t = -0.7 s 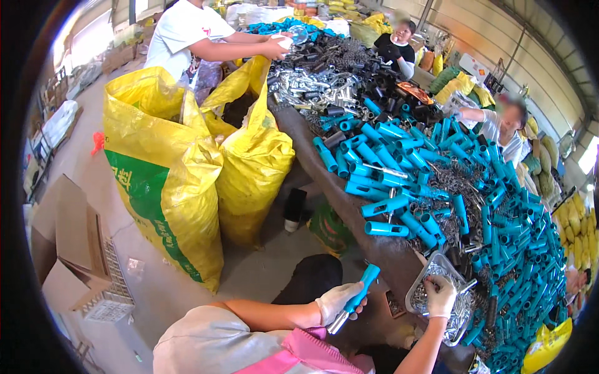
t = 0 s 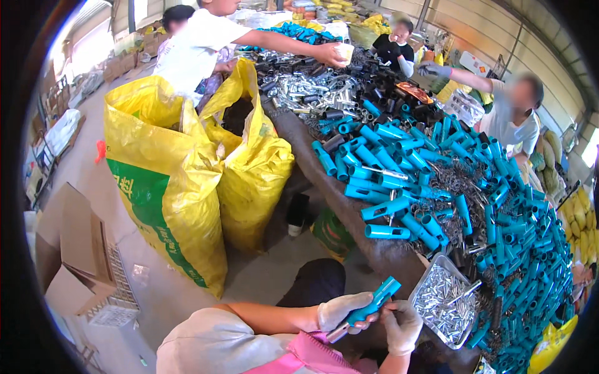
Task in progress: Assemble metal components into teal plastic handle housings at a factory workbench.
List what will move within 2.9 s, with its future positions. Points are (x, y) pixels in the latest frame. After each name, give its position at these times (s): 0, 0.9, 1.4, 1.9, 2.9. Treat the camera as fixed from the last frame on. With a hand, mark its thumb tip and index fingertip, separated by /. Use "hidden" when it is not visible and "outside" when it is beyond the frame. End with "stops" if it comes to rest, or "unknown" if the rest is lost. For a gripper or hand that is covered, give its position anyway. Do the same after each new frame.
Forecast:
teal plastic handle with metal rod: (368, 308) (365, 319) (364, 306) (362, 322) (362, 294)
left hand: (372, 296)/(385, 306) (370, 308)/(387, 320) (364, 295)/(387, 305) (366, 308)/(377, 332) (365, 278)/(373, 291)
right hand: (386, 312)/(390, 309) (373, 327)/(380, 326) (373, 317)/(380, 314) (372, 328)/(368, 314) (448, 304)/(448, 301)

